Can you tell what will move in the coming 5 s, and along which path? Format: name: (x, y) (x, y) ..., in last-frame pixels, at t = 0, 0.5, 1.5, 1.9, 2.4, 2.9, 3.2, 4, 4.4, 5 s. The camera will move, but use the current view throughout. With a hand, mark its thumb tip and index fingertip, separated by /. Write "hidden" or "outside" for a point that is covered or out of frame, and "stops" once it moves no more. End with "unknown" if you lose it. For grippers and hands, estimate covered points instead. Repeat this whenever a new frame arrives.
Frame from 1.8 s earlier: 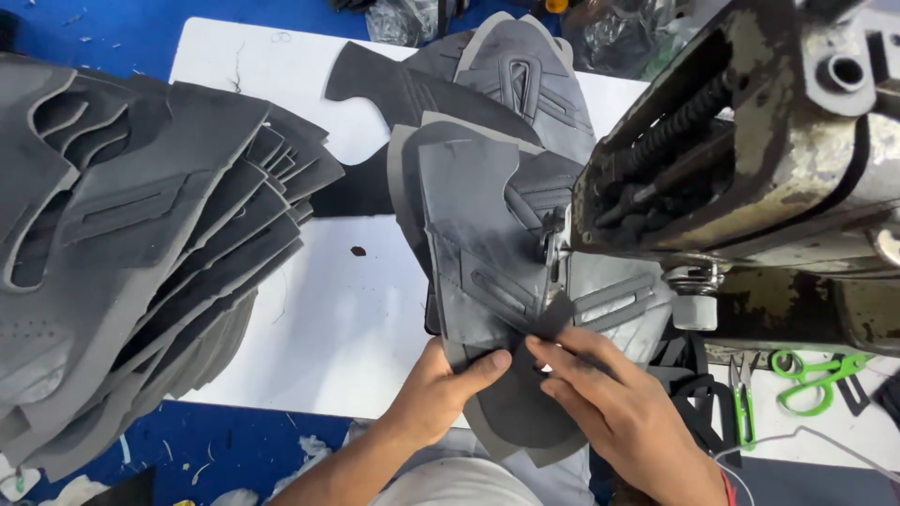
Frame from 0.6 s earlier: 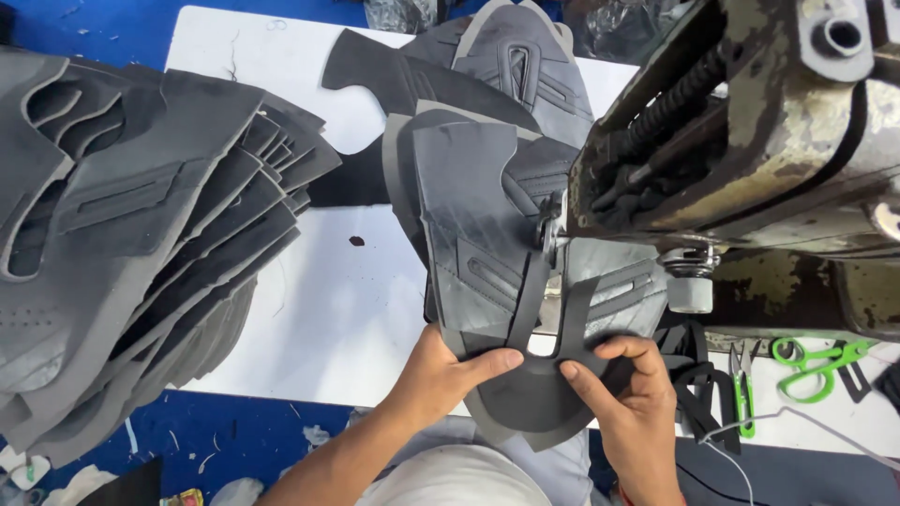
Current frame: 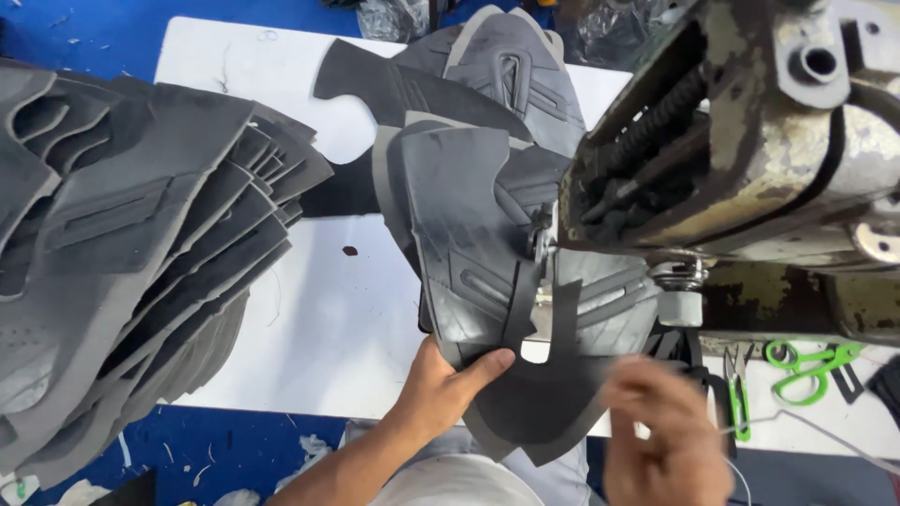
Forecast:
dark grey shoe upper: (503, 302) (497, 290) (506, 277) (511, 270) (496, 266) (499, 262) (494, 261) (505, 227) (507, 216) (527, 245)
dark grey shoe upper: (527, 183) (527, 183) (527, 183) (527, 183) (438, 160) outside (500, 31) stops
black U-shaped trim strip: (532, 371) (518, 357) (530, 320) (540, 320) (525, 317) (532, 315) (526, 309) (539, 263) (537, 262) (542, 233)
left hand: (507, 355)/(508, 332) (503, 355)/(507, 345) (525, 334)/(528, 325) (525, 316)/(529, 297) (513, 308)/(518, 287) (511, 299)/(521, 278) (513, 308)/(521, 278) (528, 260)/(530, 240) (523, 266)/(493, 218) (544, 215)/(558, 180)
right hand: (606, 372)/(625, 374) (523, 314)/(535, 308) (531, 297)/(530, 272) (588, 270)/(581, 263) (567, 123)/(579, 128) (597, 179)/(595, 145) (561, 288)/(528, 247) (552, 279)/(559, 247) (558, 285)/(562, 259) (549, 262)/(566, 244)

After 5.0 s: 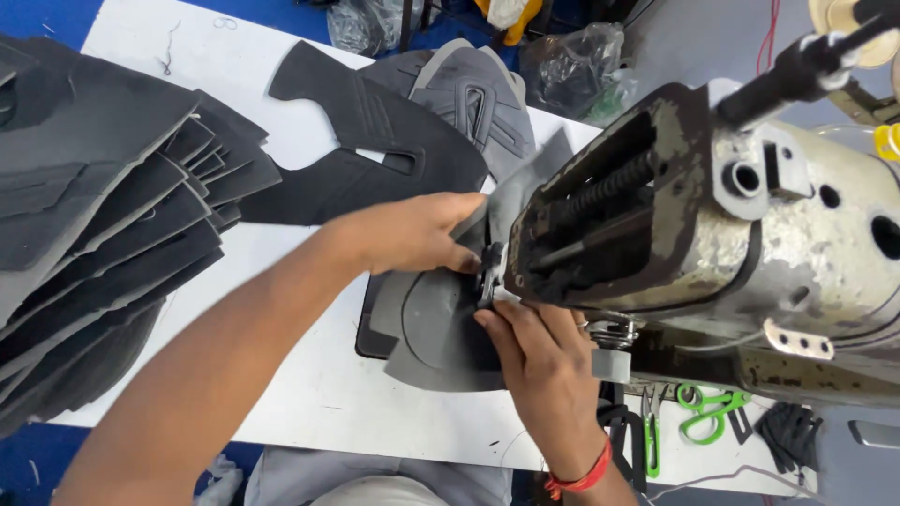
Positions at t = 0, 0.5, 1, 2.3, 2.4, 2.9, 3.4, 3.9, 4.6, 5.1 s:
dark grey shoe upper: (464, 295) (469, 295) (466, 294) (444, 347) (432, 351) (436, 349) (445, 310) (448, 280) (435, 286) (443, 353)
black U-shaped trim strip: (480, 285) (489, 288) (477, 303) (473, 311) (469, 307) (466, 306) (476, 255) (490, 210) (412, 211) (424, 300)
left hand: (483, 267)/(501, 234) (494, 259)/(521, 238) (461, 333)/(460, 311) (459, 324)/(468, 282) (459, 334)/(455, 296) (454, 335)/(454, 300) (459, 297)/(470, 246) (465, 256)/(468, 221) (399, 247)/(336, 185) (471, 308)/(468, 278)
right hand: (482, 316)/(501, 301) (495, 327)/(535, 289) (500, 333)/(504, 306) (481, 342)/(493, 308) (477, 341)/(489, 305) (472, 344)/(486, 306) (474, 342)/(487, 311) (484, 321)/(492, 295) (486, 374)/(496, 331) (596, 369)/(626, 333)

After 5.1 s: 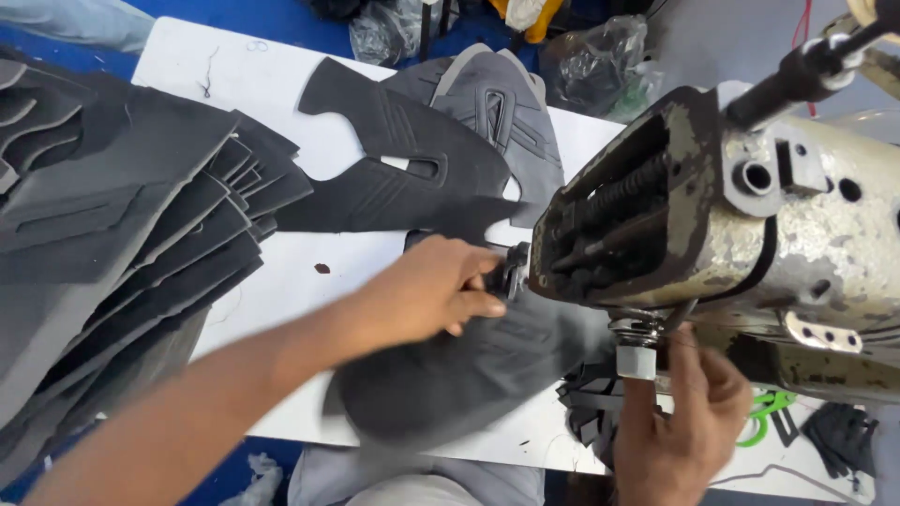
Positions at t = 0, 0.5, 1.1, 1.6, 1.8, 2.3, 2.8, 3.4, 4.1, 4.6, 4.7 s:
dark grey shoe upper: (471, 351) (503, 354) (497, 356) (476, 341) (477, 328) (469, 310) (465, 276) (455, 258) (452, 319) (457, 317) (465, 323)
black U-shaped trim strip: (452, 300) (465, 386) (471, 365) (470, 334) (457, 317) (473, 300) (498, 295) (489, 265) (487, 256) (479, 244) (476, 246)
left hand: (498, 306)/(494, 277) (502, 314)/(500, 276) (510, 322)/(491, 307) (478, 331)/(463, 333) (474, 319)/(474, 314) (475, 302)/(477, 298) (490, 318)/(482, 294) (490, 313)/(477, 298) (491, 301)/(470, 300) stops
right hand: (625, 366)/(656, 330) (482, 423)/(542, 344) (462, 429)/(528, 351) (480, 383)/(534, 319) (483, 370)/(536, 310) (501, 336)/(534, 287) (543, 298)/(549, 285) (506, 351)/(538, 308) (519, 323)/(544, 287) (537, 300)/(540, 288) (540, 323)/(550, 295)

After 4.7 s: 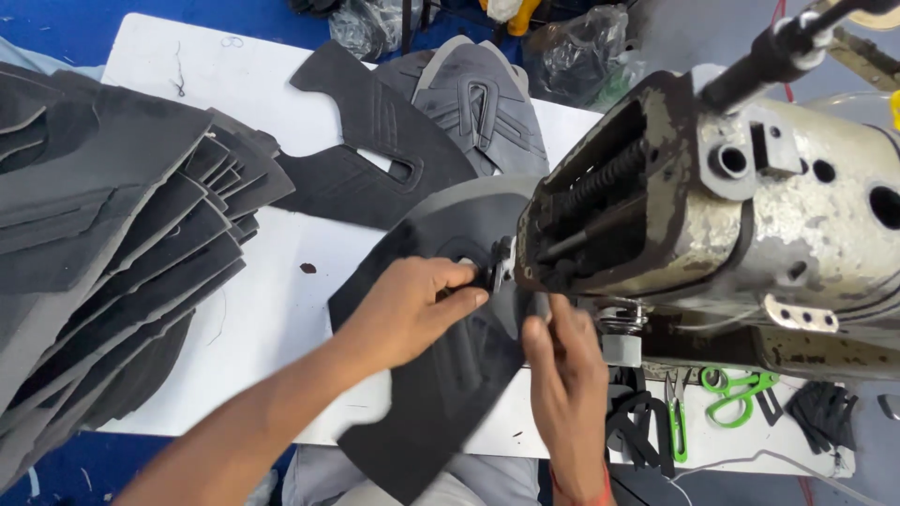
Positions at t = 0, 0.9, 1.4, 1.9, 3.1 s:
dark grey shoe upper: (457, 323) (478, 277) (477, 237) (498, 228) (476, 247)
black U-shaped trim strip: (467, 246) (468, 242) (468, 200) (477, 193) (443, 201)
left hand: (483, 300)/(463, 302) (478, 336)/(486, 289) (483, 286)/(499, 233) (492, 276)/(510, 244) (408, 384)/(415, 373)
right hand: (533, 322)/(542, 294) (529, 362)/(544, 319) (539, 308)/(552, 295) (550, 304)/(547, 287) (674, 309)/(666, 281)

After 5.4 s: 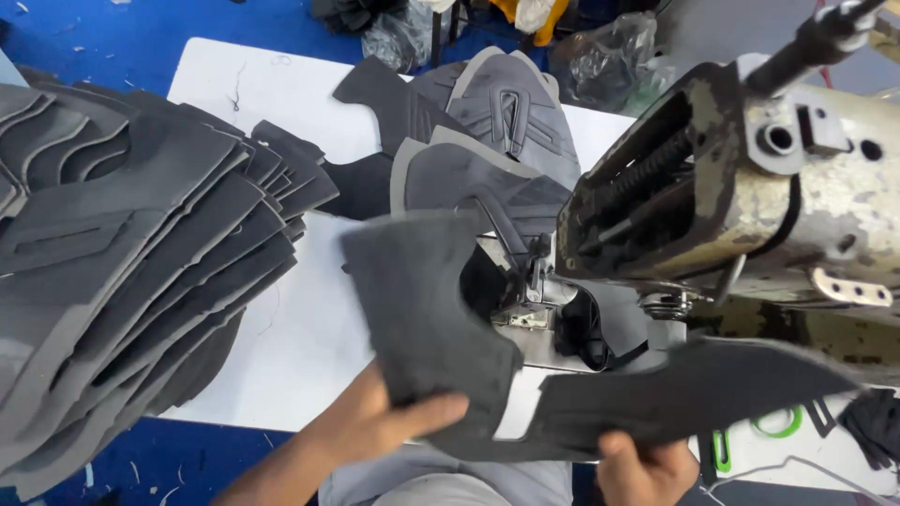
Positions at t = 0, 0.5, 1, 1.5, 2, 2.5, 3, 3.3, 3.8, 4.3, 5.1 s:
dark grey shoe upper: (513, 408) (510, 339) (491, 350) (486, 346) (493, 351) (494, 347) (492, 346) (494, 343) (489, 325) (494, 304) (501, 305)
black U-shaped trim strip: hidden hidden (666, 433) (517, 406) (524, 417) (520, 412) (522, 411) (515, 397) (512, 384) (520, 358) (538, 372)
left hand: (457, 410)/(467, 364) (484, 314)/(490, 298) (482, 402)/(501, 380) (486, 404)/(494, 381) (498, 410)/(497, 377) (494, 401)/(496, 371) (495, 393)/(496, 364) (496, 394)/(499, 368) (492, 391)/(497, 367) (504, 366)/(510, 348) (511, 355)/(516, 331)

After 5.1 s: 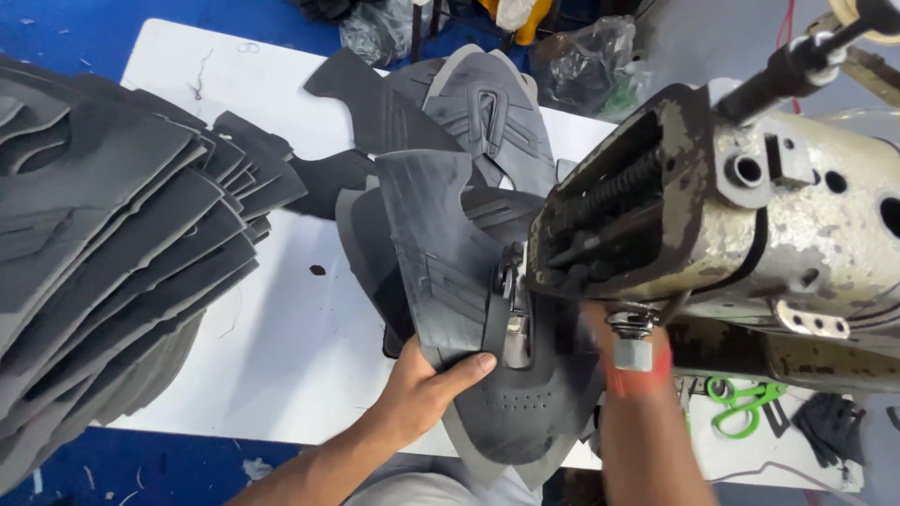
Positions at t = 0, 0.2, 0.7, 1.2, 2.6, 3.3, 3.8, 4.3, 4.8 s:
dark grey shoe upper: (495, 214) (481, 208) (443, 82) (538, 111) (493, 136) stops
dark grey shoe upper: (478, 312) (478, 308) (468, 313) (471, 319) (473, 303) (477, 275) (485, 264) (483, 262) (504, 244)
black U-shaped trim strip: hidden hidden hidden (544, 87) (487, 99) (487, 99) (487, 99) (487, 99) hidden
black U-shaped trim strip: (513, 377) (516, 372) (504, 374) (510, 382) (506, 360) (511, 335) (517, 322) (511, 317) (511, 297)
left hand: (487, 360)/(493, 334) (490, 356)/(495, 332) (477, 359)/(484, 332) (482, 365)/(490, 338) (493, 356)/(497, 332) (497, 322)/(502, 298) (504, 309)/(504, 282) (492, 322)/(464, 275) (497, 291)/(467, 229)
right hand: (565, 235)/(569, 218) (509, 107)/(520, 83) (530, 14)/outside (498, 175)/(545, 186) (541, 350)/(501, 309) (545, 341)/(507, 307) (524, 336)/(537, 305) (529, 338)/(534, 317) (529, 325)/(538, 307)

